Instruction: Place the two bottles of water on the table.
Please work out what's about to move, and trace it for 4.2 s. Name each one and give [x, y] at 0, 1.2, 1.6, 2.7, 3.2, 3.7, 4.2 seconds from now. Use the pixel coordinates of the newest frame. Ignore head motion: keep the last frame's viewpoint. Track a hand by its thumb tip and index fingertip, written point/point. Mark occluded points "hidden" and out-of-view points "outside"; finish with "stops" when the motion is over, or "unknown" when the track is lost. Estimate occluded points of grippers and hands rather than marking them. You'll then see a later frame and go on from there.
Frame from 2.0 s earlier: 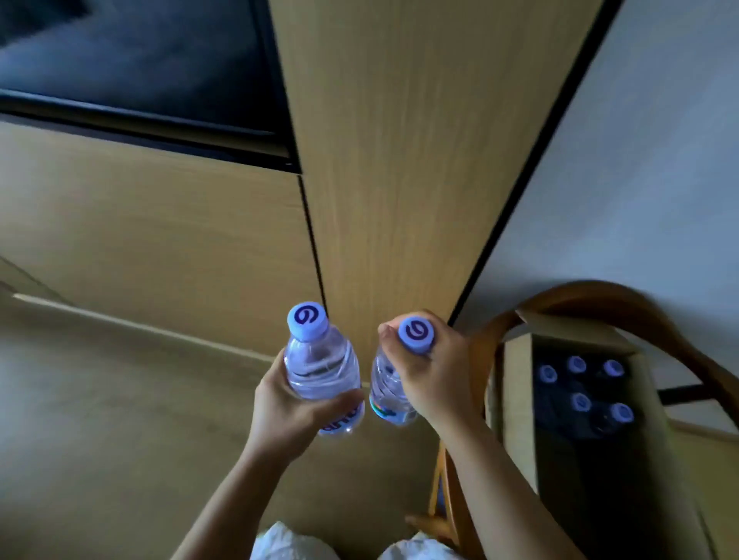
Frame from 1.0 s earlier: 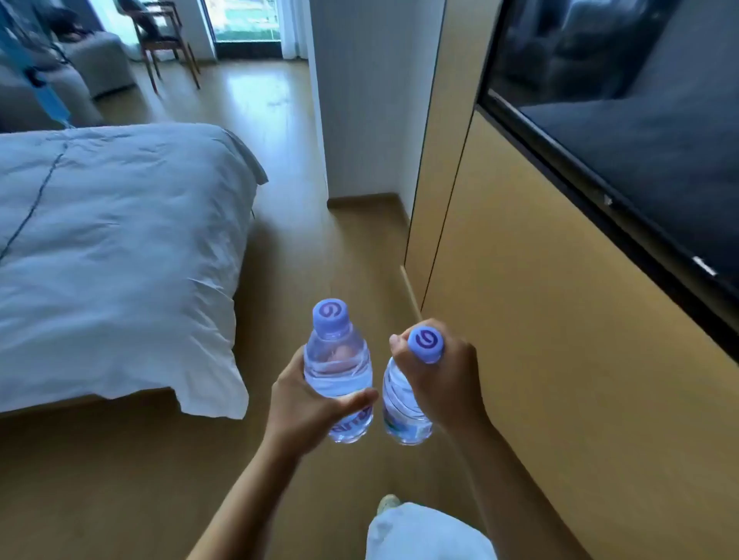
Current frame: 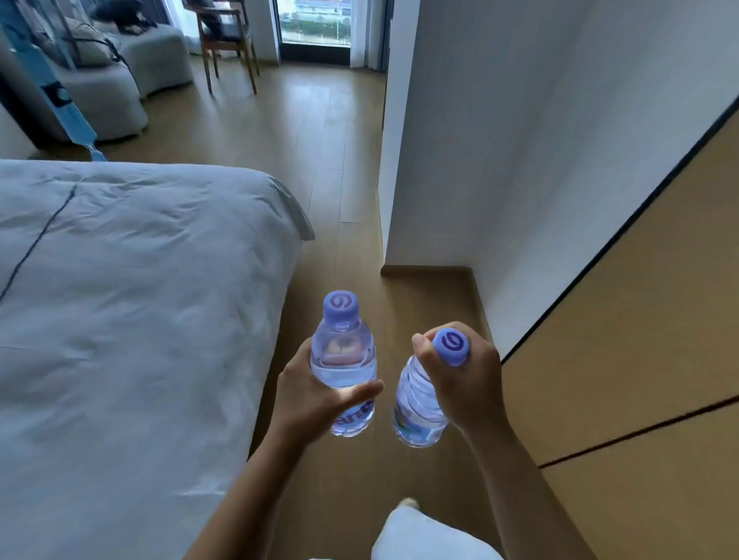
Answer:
clear water bottle with purple cap: [344, 364] [301, 81] [308, 59] [326, 9] [352, 2] outside outside
clear water bottle with purple cap: [425, 393] [338, 76] [341, 59] [349, 2] outside outside outside
left hand: [383, 388]/[351, 353] [312, 65]/[302, 61] [318, 41]/[311, 45] outside outside outside outside
right hand: [418, 336]/[426, 351] [335, 55]/[337, 53] [338, 41]/[339, 40] outside outside outside outside

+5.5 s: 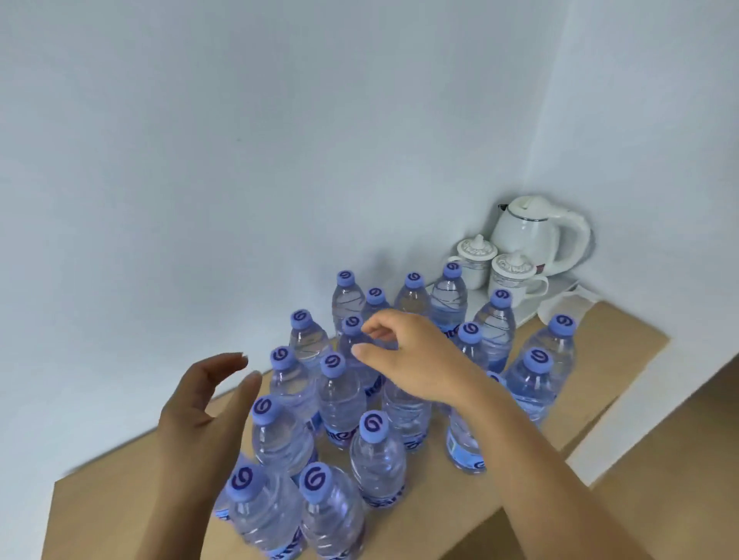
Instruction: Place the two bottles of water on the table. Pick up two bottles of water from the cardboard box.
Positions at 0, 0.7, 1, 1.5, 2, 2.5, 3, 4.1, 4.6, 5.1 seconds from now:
left hand: [252, 376]/[248, 363] outside outside outside outside outside outside outside outside outside
right hand: [352, 341]/[356, 328] outside outside outside outside outside outside outside outside outside

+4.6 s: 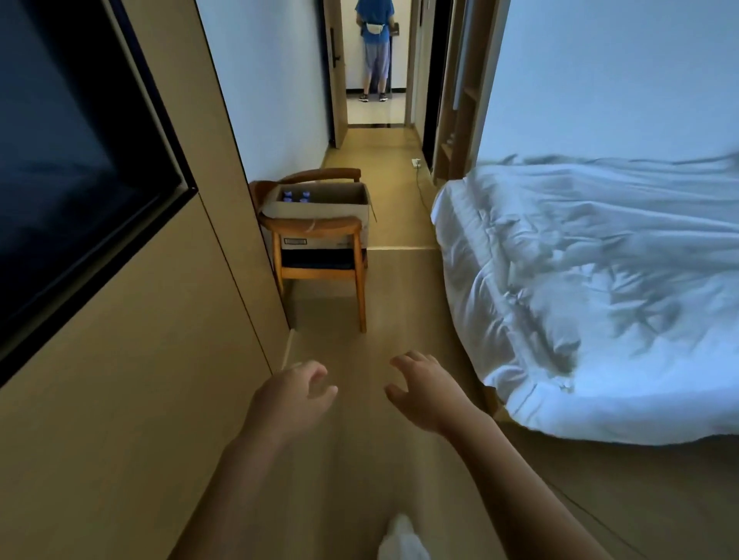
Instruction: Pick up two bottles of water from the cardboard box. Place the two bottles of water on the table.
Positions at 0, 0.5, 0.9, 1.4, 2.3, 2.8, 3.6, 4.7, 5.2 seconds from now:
clear water bottle with purple cap: hidden [304, 203] [304, 203] [304, 203] [303, 209] [302, 160] [291, 182] [305, 168] [295, 177]
clear water bottle with purple cap: [305, 199] [305, 199] [305, 199] [305, 199] [305, 199] [306, 198] [307, 198] [314, 140] [307, 144]
left hand: [336, 382]/[327, 366] [328, 240]/[322, 238] [306, 186]/[303, 185] [296, 178]/[293, 179] [300, 183]/[297, 186] [310, 171]/[290, 168] [307, 175]/[289, 174] [321, 159]/[305, 164] [312, 166]/[299, 170]
right hand: [382, 383]/[386, 356] [360, 236]/[362, 230] [326, 186]/[327, 184] [313, 173]/[313, 173] [303, 203]/[300, 203] [297, 153]/[295, 153] [301, 200]/[308, 201] [308, 139]/[306, 139] [296, 142]/[296, 144]

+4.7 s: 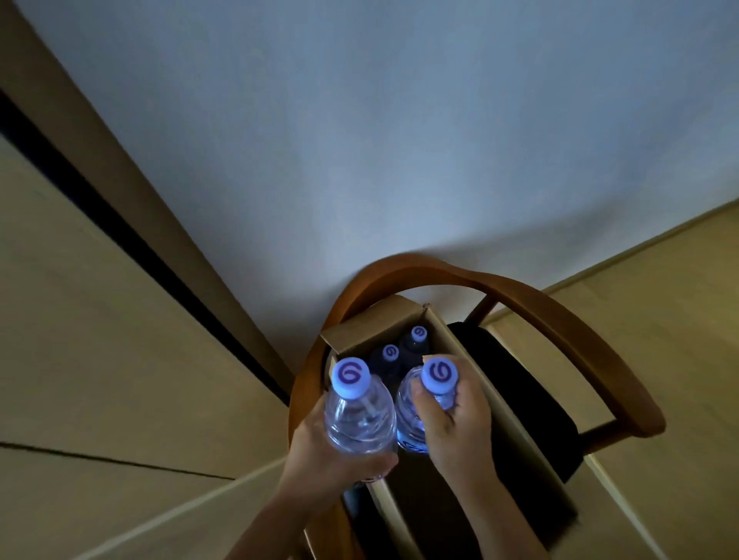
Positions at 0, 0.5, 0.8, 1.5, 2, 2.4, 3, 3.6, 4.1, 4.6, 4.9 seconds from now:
clear water bottle with purple cap: [359, 416] outside outside hidden hidden hidden hidden hidden hidden hidden hidden
clear water bottle with purple cap: [423, 406] outside outside hidden hidden hidden hidden hidden hidden hidden hidden
left hand: [391, 470]/[367, 411] outside outside unknown
right hand: [412, 386]/[420, 369] outside outside unknown

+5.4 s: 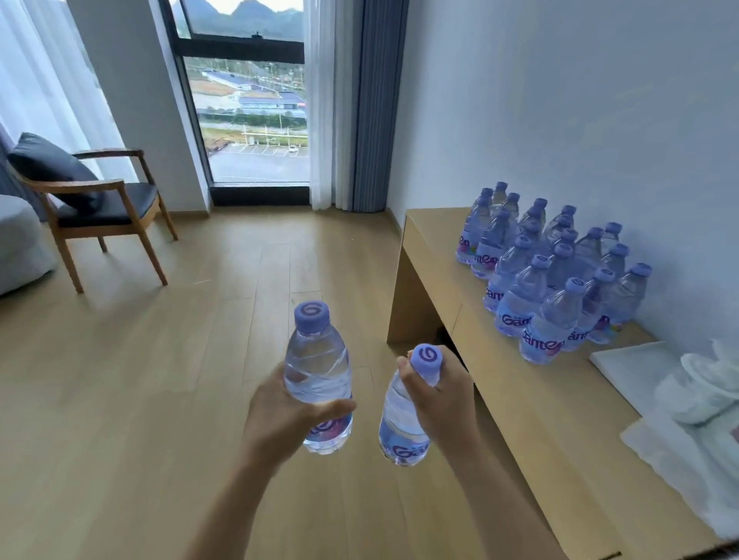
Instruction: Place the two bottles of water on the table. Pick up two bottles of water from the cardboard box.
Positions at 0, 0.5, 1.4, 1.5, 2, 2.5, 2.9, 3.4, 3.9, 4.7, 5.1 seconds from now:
clear water bottle with purple cap: [319, 378] [377, 247] [506, 121] [512, 131] [525, 197] [521, 205] [513, 196] hidden hidden hidden hidden
clear water bottle with purple cap: [410, 406] [433, 264] [560, 131] [564, 138] [540, 210] [543, 214] [541, 199] hidden hidden hidden hidden
left hand: [352, 410]/[329, 374] [392, 265]/[384, 251] [516, 127]/[505, 124] [520, 138]/[512, 134] [517, 206]/[529, 207] [513, 210]/[532, 215] [526, 191]/[539, 193] [537, 248]/[550, 247] [432, 426]/[454, 446] unknown
right hand: [400, 361]/[412, 372] [434, 230]/[440, 240] [587, 107]/[584, 115] [588, 119]/[584, 125] [540, 202]/[550, 206] [546, 207]/[555, 208] [559, 188]/[571, 190] [529, 260]/[546, 271] [367, 458]/[369, 501] unknown

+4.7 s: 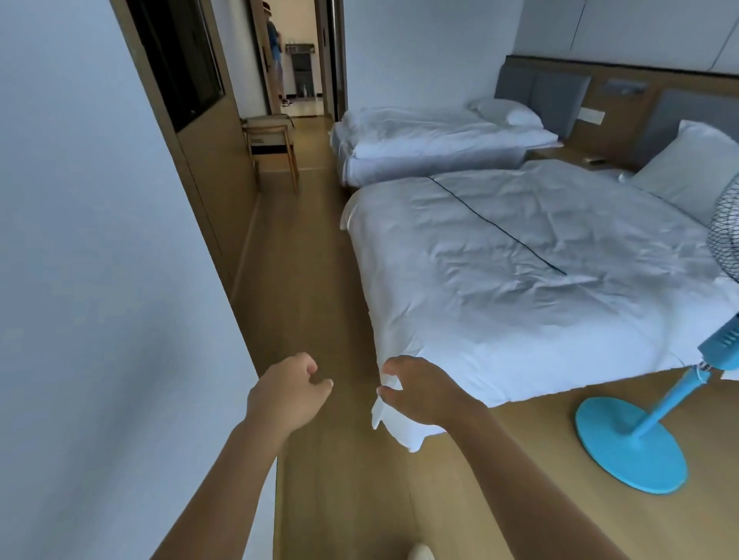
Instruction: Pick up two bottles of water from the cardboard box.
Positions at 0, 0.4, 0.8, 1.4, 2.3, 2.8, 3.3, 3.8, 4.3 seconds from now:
left hand: [331, 371]/[316, 359] [347, 250]/[336, 248] [319, 213]/[311, 215] [292, 164]/[287, 166] [284, 128]/[280, 130] [272, 112]/[269, 114] [273, 101]/[270, 102] [272, 100]/[270, 102] [262, 98]/[260, 98]
right hand: [378, 380]/[379, 361] [373, 255]/[372, 248] [338, 219]/[339, 214] [311, 171]/[313, 172] [297, 134]/[298, 133] [283, 118]/[285, 119] [285, 103]/[285, 103] [281, 99]/[281, 100] [270, 96]/[269, 97]

